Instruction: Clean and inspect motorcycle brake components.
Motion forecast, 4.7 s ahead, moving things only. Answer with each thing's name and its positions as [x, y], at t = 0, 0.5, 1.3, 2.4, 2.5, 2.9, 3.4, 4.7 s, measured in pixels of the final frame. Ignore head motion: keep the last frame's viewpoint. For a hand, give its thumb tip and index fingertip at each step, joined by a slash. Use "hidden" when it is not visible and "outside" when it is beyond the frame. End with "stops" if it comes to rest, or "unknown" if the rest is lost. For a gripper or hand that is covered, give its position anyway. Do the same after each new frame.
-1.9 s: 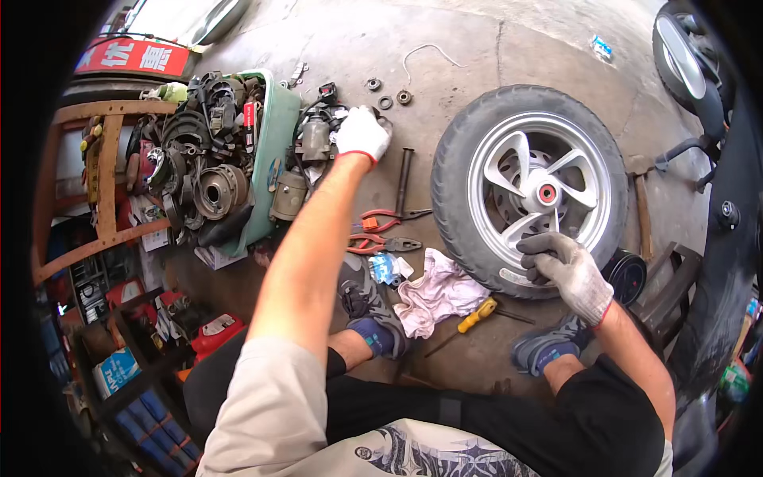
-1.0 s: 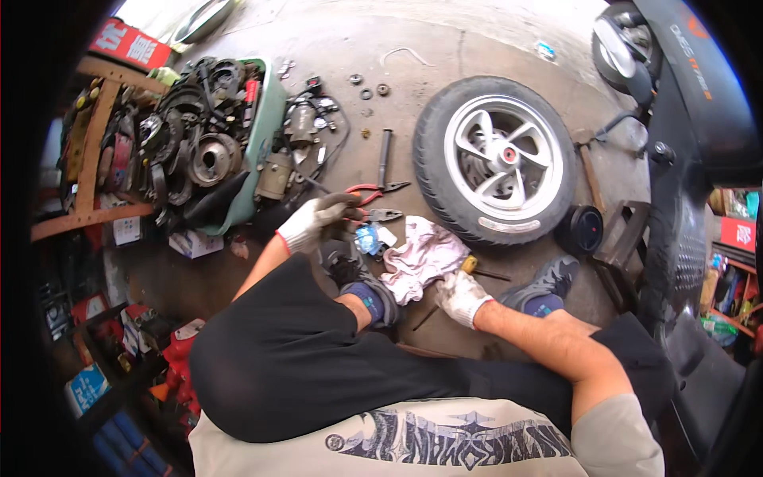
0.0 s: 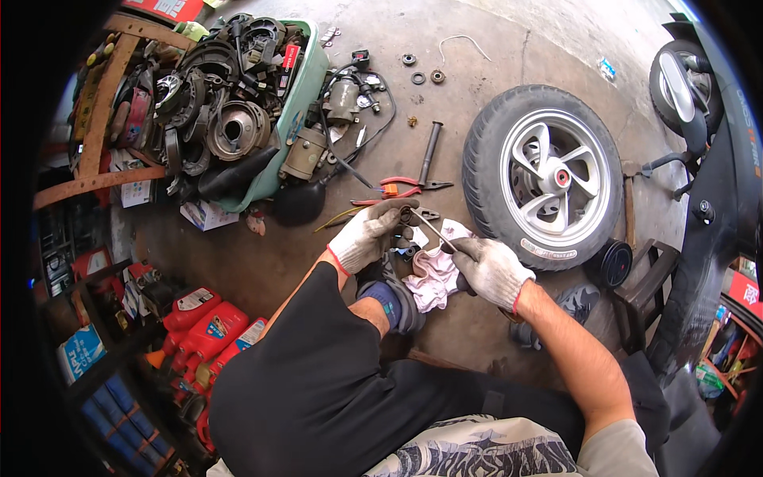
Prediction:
yellow-handled screwdriver: [444, 237] [487, 292] [432, 224] [542, 252] [539, 249] [546, 258] [541, 254] [423, 222]
left hand: [397, 213]/[416, 205] [413, 221]/[419, 209] [397, 205]/[421, 213] [409, 205]/[420, 214] [411, 206]/[422, 214] [402, 194]/[417, 210] [417, 205]/[423, 219] [413, 208]/[424, 204]
right hand: [461, 261]/[461, 258] [453, 256]/[440, 259] [445, 245]/[445, 231] [456, 230]/[457, 224] [463, 238]/[459, 230] [465, 228]/[453, 214] [459, 235]/[460, 230] [432, 231]/[439, 227]

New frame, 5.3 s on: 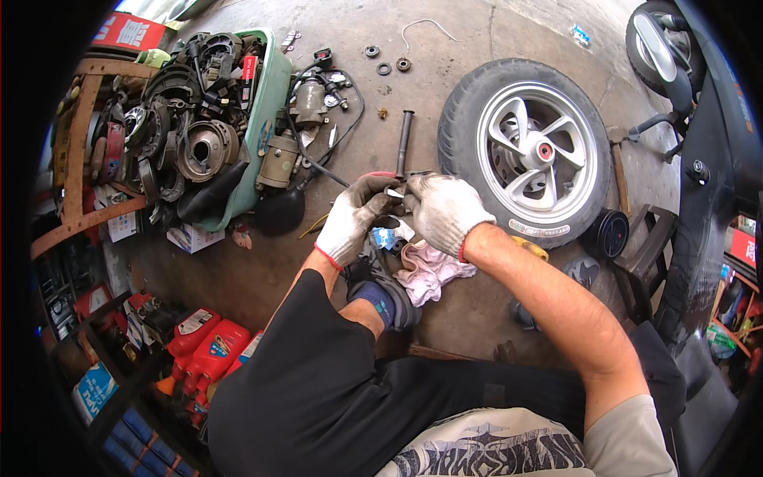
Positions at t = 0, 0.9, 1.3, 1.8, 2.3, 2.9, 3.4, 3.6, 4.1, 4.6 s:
small dark metal bushing: [391, 194] [367, 189] [368, 167] [357, 143] [360, 153] [363, 151] [364, 154] [368, 152] [354, 153] [358, 155]
yellow-handled screwdriver: [525, 246] [528, 238] [507, 200] [502, 164] [504, 166] [515, 186] [526, 193] [530, 195] [388, 143] [514, 184]
left hand: [389, 194]/[395, 182] [358, 184]/[376, 177] [356, 161]/[379, 162] [343, 136]/[364, 140] [351, 140]/[375, 145] [347, 145]/[375, 142] [355, 149]/[374, 142] [366, 154]/[370, 142] [341, 153]/[361, 139] [350, 153]/[364, 146]
right hand: [412, 201]/[418, 198] [421, 191]/[425, 187] [399, 167]/[408, 163] [396, 141]/[399, 138] [403, 155]/[399, 150] [384, 162]/[392, 158] [378, 156]/[388, 152] [386, 152]/[395, 149] [393, 148]/[405, 148] [401, 149]/[402, 145]

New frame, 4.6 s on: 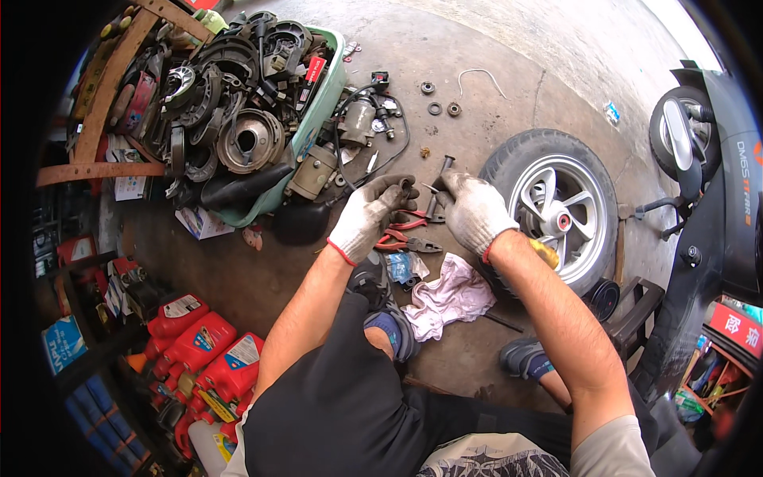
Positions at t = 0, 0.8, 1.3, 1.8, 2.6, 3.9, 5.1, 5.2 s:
small dark metal bushing: [403, 190] [411, 201] [411, 201] [413, 200] [413, 199] [441, 261] [438, 277] [448, 288]
yellow-handled screwdriver: [538, 248] [523, 221] [527, 228] [529, 235] [550, 255] [472, 276] [485, 377] [486, 381]
pinkish-white rag: [449, 297] [449, 297] [449, 297] [449, 297] [449, 297] [449, 297] [447, 292] [450, 280]
left hand: [399, 186]/[408, 181] [409, 191]/[416, 198] [407, 190]/[415, 195] [407, 191]/[417, 193] [414, 200]/[417, 187] [441, 280]/[444, 268] [444, 279]/[452, 277] [450, 295]/[458, 289]
right hand: [445, 194]/[444, 189] [438, 205]/[440, 200] [446, 206]/[440, 200] [441, 209]/[435, 201] [426, 207]/[432, 203] [475, 277]/[471, 272] [465, 297]/[471, 296] [463, 295]/[467, 288]

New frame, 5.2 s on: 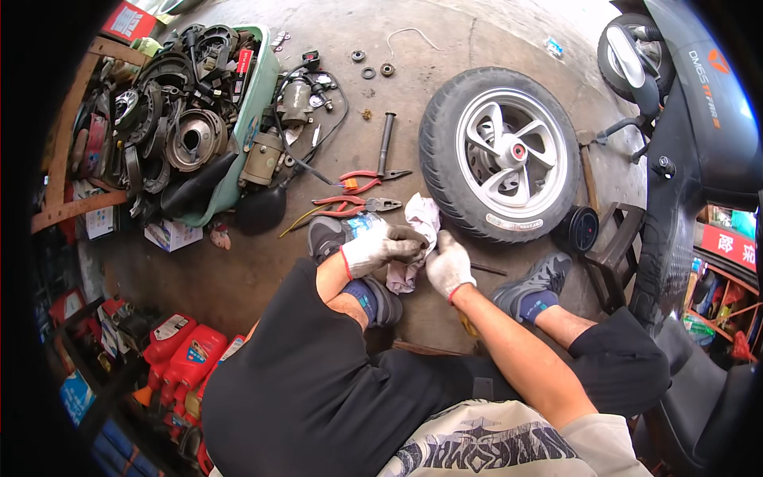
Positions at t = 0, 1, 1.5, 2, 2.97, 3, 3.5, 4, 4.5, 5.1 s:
small dark metal bushing: [414, 242] [398, 226] [387, 212] [387, 215] [399, 223] [400, 223] [388, 211] [395, 212] stops
yellow-handled screwdriver: [467, 323] [436, 254] [404, 289] stops
pinkish-white rag: [416, 236] [410, 237] [415, 223] [397, 206] [404, 200] [406, 196] [412, 187] [419, 199] [418, 216] [406, 226]
left hand: [417, 247]/[425, 242] [398, 222]/[402, 228] [380, 209]/[388, 208] [385, 218]/[392, 217] [392, 214]/[397, 217] [392, 215]/[398, 218] [381, 209]/[391, 210] [389, 207]/[394, 211] [380, 202]/[388, 206] [391, 214]/[396, 195]
right hand: [433, 248]/[436, 240] [440, 264]/[447, 255] [422, 219]/[421, 207] [408, 197]/[413, 186] [406, 205]/[418, 187] [407, 199]/[421, 183] [424, 207]/[412, 171] [433, 191]/[432, 175] [426, 212]/[439, 197] [405, 218]/[414, 199]

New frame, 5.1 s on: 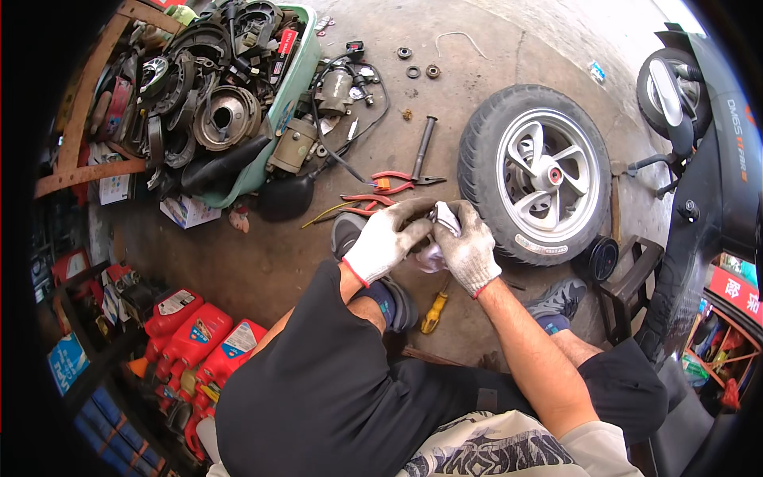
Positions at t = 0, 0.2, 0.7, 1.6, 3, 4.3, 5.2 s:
small dark metal bushing: [428, 218] [426, 219] [425, 223] [437, 225] [446, 227] [445, 219] [443, 217]
pinkish-white rag: [439, 236] [437, 240] [443, 227] [451, 268] [459, 270] [459, 251] [458, 269]
left hand: [424, 222]/[431, 203] [429, 229]/[430, 206] [432, 231]/[432, 219] [440, 240]/[447, 214] [444, 240]/[448, 213] [445, 235]/[442, 213] [444, 232]/[449, 206]
right hand: [437, 227]/[448, 209] [439, 227]/[446, 208] [441, 230]/[448, 218] [443, 229]/[448, 230] [447, 229]/[454, 233] [456, 225]/[467, 223] [456, 219]/[453, 223]

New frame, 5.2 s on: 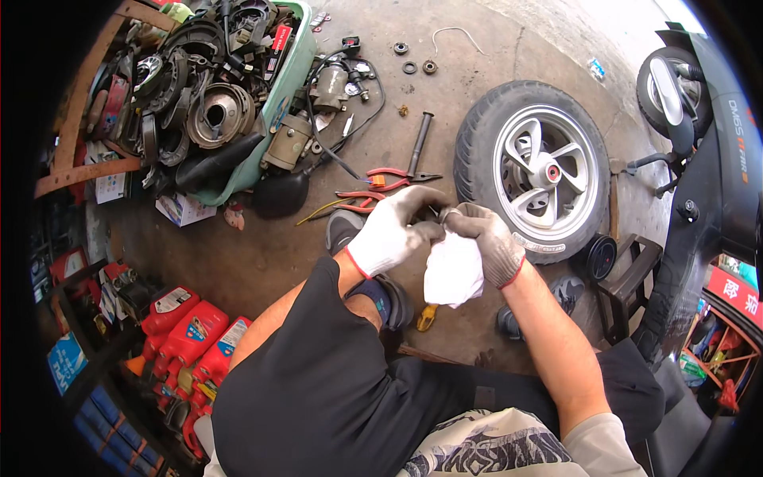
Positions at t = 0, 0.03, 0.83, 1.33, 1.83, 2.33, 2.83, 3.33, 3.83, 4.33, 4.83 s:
small dark metal bushing: [438, 215] [437, 208] [419, 218] [425, 219] [420, 217] [426, 220] [430, 226] [431, 224] [431, 225] [427, 218] [424, 216]
pinkish-white rag: [453, 267] [456, 260] [450, 253] [490, 194] [465, 280] [497, 207] [456, 273] [460, 260] [505, 222] [494, 214] [489, 221]
left hand: [439, 229]/[444, 203] [433, 223]/[438, 198] [408, 213]/[430, 211] [420, 217]/[430, 230] [420, 208]/[428, 220] [417, 210]/[429, 229] [431, 221]/[431, 224] [427, 223]/[437, 218] [431, 232]/[434, 225] [423, 215]/[431, 217] [424, 219]/[426, 204]
right hand: [451, 217]/[448, 220] [454, 214]/[450, 217] [455, 212]/[459, 205] [434, 228]/[438, 210] [447, 236]/[453, 239] [438, 227]/[443, 211] [438, 230]/[443, 237] [447, 223]/[450, 214] [440, 226]/[451, 220] [437, 222]/[440, 212] [434, 214]/[441, 204]

